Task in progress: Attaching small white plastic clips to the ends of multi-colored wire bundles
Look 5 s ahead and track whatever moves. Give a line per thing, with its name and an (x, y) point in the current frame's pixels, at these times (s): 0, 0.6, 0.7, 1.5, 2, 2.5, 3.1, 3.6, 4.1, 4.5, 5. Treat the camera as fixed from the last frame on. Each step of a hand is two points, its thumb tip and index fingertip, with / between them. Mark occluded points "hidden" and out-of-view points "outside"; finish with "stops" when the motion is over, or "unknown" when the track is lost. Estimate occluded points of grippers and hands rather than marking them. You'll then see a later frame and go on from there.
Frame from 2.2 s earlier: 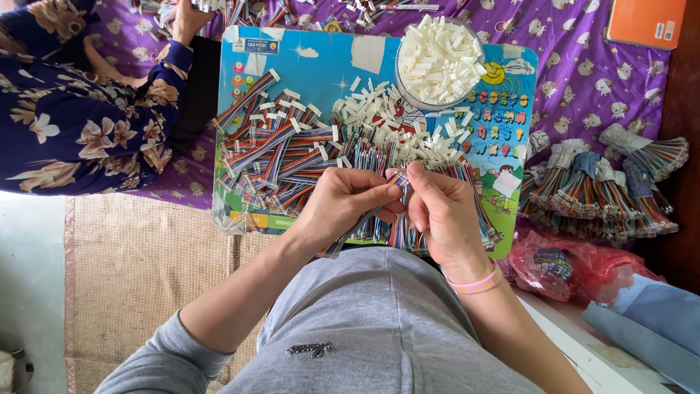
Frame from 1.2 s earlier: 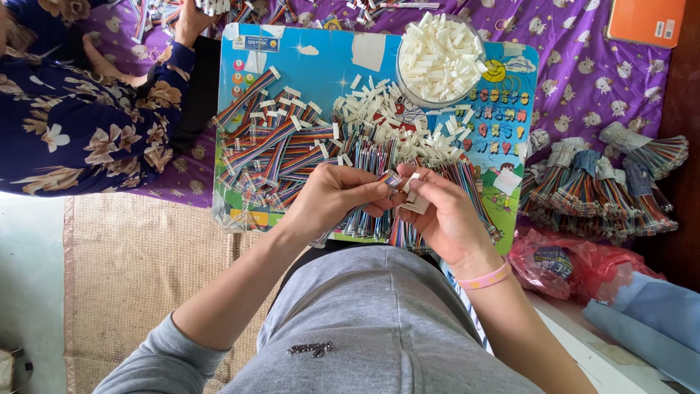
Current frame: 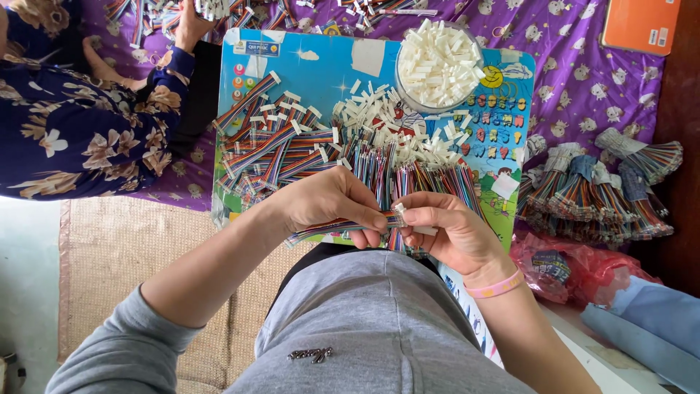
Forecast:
multi-colored ribbon wire bundle: (341, 225) (339, 226) (340, 227) (333, 228) (330, 227) (333, 228) (340, 225) (339, 224) (340, 215) (338, 211) (339, 197)
small white plastic clip: (400, 214) (402, 217) (400, 214) (393, 213) (392, 214) (394, 217) (398, 213) (397, 211) (399, 205) (395, 204) (400, 197)
handful of white plastic clips: (425, 230) (430, 233) (432, 234) (425, 217) (422, 217) (423, 220) (426, 217) (424, 215) (427, 210) (424, 210) (422, 222)
left hand: (384, 229)/(386, 226) (381, 226)/(385, 226) (382, 226)/(387, 226) (377, 224)/(381, 230) (375, 218)/(384, 230) (375, 217)/(383, 221) (378, 205)/(382, 213) (379, 205)/(380, 213) (376, 198)/(377, 207) (381, 198)/(375, 207) (384, 189)/(384, 195)
right hand: (409, 217)/(399, 205) (409, 221)/(400, 211) (409, 218)/(401, 211) (395, 216)/(393, 210) (392, 216)/(390, 210) (394, 223)/(391, 217) (401, 216)/(396, 210) (399, 214)/(396, 211) (399, 210)/(397, 206) (393, 211)/(393, 205) (402, 201)/(400, 196)

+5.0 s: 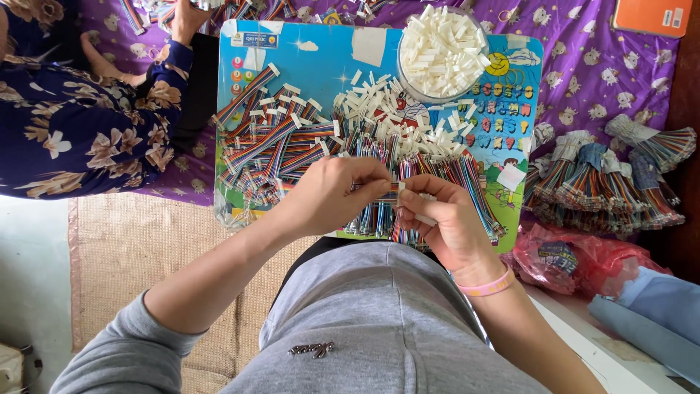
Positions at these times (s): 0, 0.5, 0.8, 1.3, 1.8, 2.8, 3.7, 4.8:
multi-colored ribbon wire bundle: (339, 193) (353, 184) (349, 195) (340, 187) (336, 183) (344, 178) (342, 165) (344, 177)

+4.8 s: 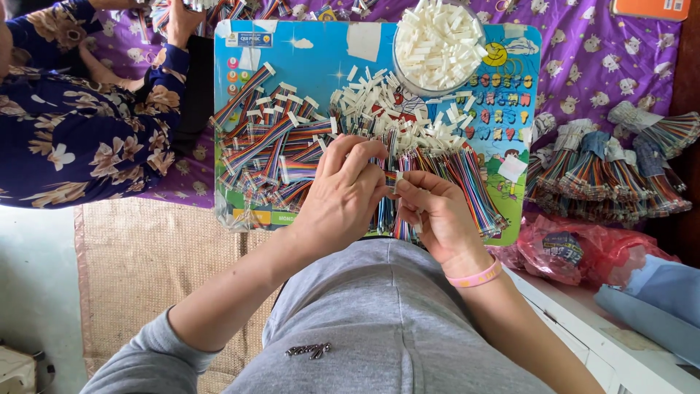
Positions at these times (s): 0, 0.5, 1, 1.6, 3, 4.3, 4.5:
multi-colored ribbon wire bundle: (339, 174) (312, 161) (294, 155) stops
multi-colored ribbon wire bundle: hidden hidden (475, 198) (410, 146) (401, 217) (375, 220) (363, 225)
small white plastic clip: (398, 181) (363, 153) (352, 145) (338, 136) stops
handful of white plastic clips: hidden hidden hidden hidden hidden (436, 197) (420, 199)
left hand: (388, 185)/(375, 188) (349, 158)/(346, 164) (353, 163)/(357, 149) (435, 195)/(440, 215) (425, 184)/(424, 189) (406, 184)/(411, 191) (390, 191)/(397, 196)
right hand: (399, 187)/(395, 182) (447, 178)/(436, 182) (489, 221)/(487, 230) (426, 206)/(422, 214) (430, 152)/(420, 157) (441, 168)/(420, 153) (416, 187)/(402, 163)

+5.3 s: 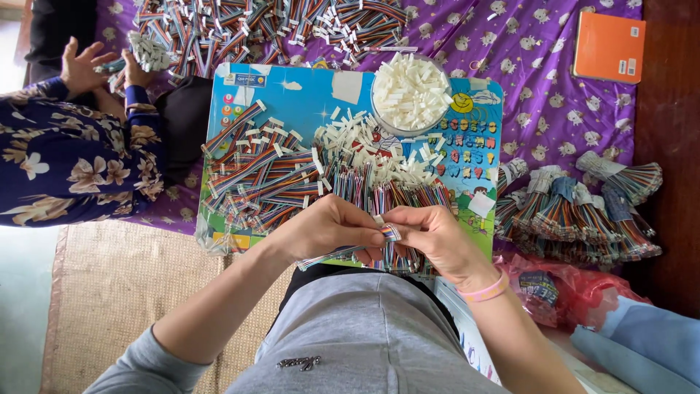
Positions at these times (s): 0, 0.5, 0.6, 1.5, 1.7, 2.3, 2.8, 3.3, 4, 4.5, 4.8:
multi-colored ribbon wire bundle: (346, 247) (336, 235) (337, 236) (327, 237) (327, 233) (327, 235) (324, 238) (328, 243) (327, 238) (334, 235) (336, 237)
small white plastic clip: (380, 221) (400, 219) (401, 220) (392, 225) (392, 225) (388, 226) (386, 227) (384, 225) (386, 224) (395, 219) (397, 220)
left hand: (383, 244)/(387, 247) (385, 233)/(386, 236) (384, 234)/(386, 237) (373, 237)/(376, 239) (374, 235)/(377, 239) (369, 238)/(375, 239) (368, 236)/(376, 238) (370, 233)/(376, 238) (360, 220)/(365, 226) (366, 219)/(378, 221) (372, 220)/(384, 222)
right hand: (384, 231)/(374, 221) (410, 221)/(398, 212) (410, 223)/(398, 213) (400, 227)/(390, 219) (398, 228)/(387, 218) (396, 230)/(386, 220) (390, 233)/(384, 224) (385, 229)/(384, 223) (384, 226)/(382, 220) (396, 222)/(393, 216) (399, 225)/(394, 218)

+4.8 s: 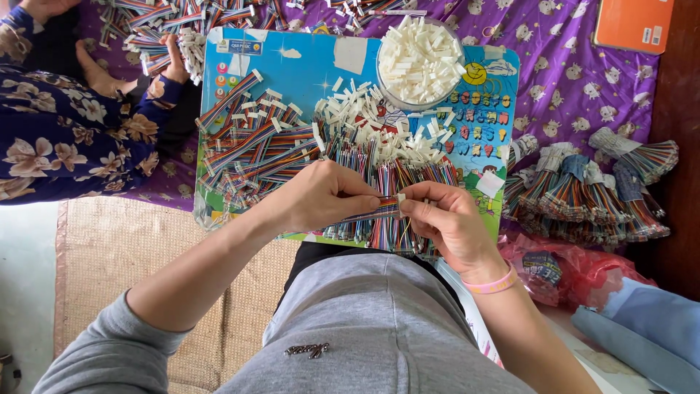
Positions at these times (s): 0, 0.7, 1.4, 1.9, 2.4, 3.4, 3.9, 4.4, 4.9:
multi-colored ribbon wire bundle: (337, 219) (335, 221) (332, 210) (333, 199) (334, 202) (279, 162) stops
multi-colored ribbon wire bundle: hidden hidden hidden hidden hidden (456, 204) (401, 146) (381, 155) (378, 203)
small white plastic clip: (401, 201) (395, 206) (390, 199) (390, 190) (386, 190) (304, 125) stops
left hand: (375, 202)/(388, 204) (371, 201)/(384, 206) (371, 201)/(373, 212) (373, 193)/(365, 201) (369, 199)/(357, 204) (369, 181)/(372, 175) (418, 197)/(424, 217) (382, 135)/(396, 137) (400, 158)/(406, 166)
right hand: (404, 206)/(398, 199) (397, 211)/(393, 204) (385, 204)/(385, 199) (388, 193)/(387, 187) (386, 194)/(385, 189) (470, 226)/(472, 242) (417, 207)/(410, 215) (401, 210)/(402, 219) (419, 181)/(407, 203)

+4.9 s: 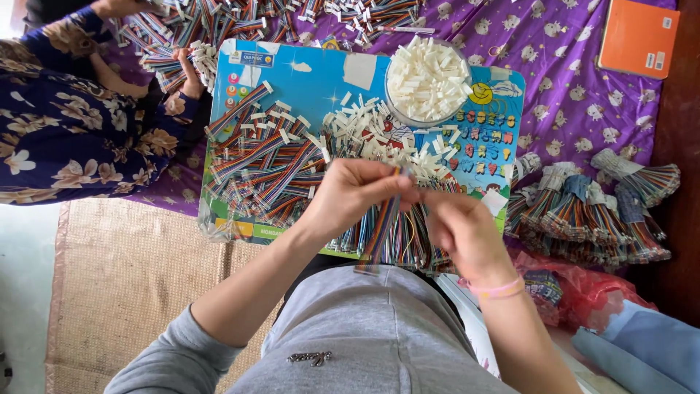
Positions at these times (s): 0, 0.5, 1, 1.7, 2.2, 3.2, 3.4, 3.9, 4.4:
multi-colored ribbon wire bundle: (384, 221) (379, 237) (373, 237) (352, 234) (348, 241) (335, 229) stops
small white plastic clip: hidden hidden hidden (399, 203) (392, 216) stops
left hand: (408, 178)/(413, 185) (413, 206)/(411, 218) (407, 206)/(407, 215) (389, 215)/(394, 222) (388, 234)/(393, 239) (381, 226)/(385, 230) (382, 226)/(385, 231) stops
right hand: (424, 200)/(412, 220) (416, 180)/(405, 180) (405, 179)/(399, 181) (405, 206)/(397, 187) (393, 221)/(386, 206) (408, 219)/(397, 208) (408, 221)/(397, 209) (404, 220)/(395, 213) (401, 224)/(399, 217)

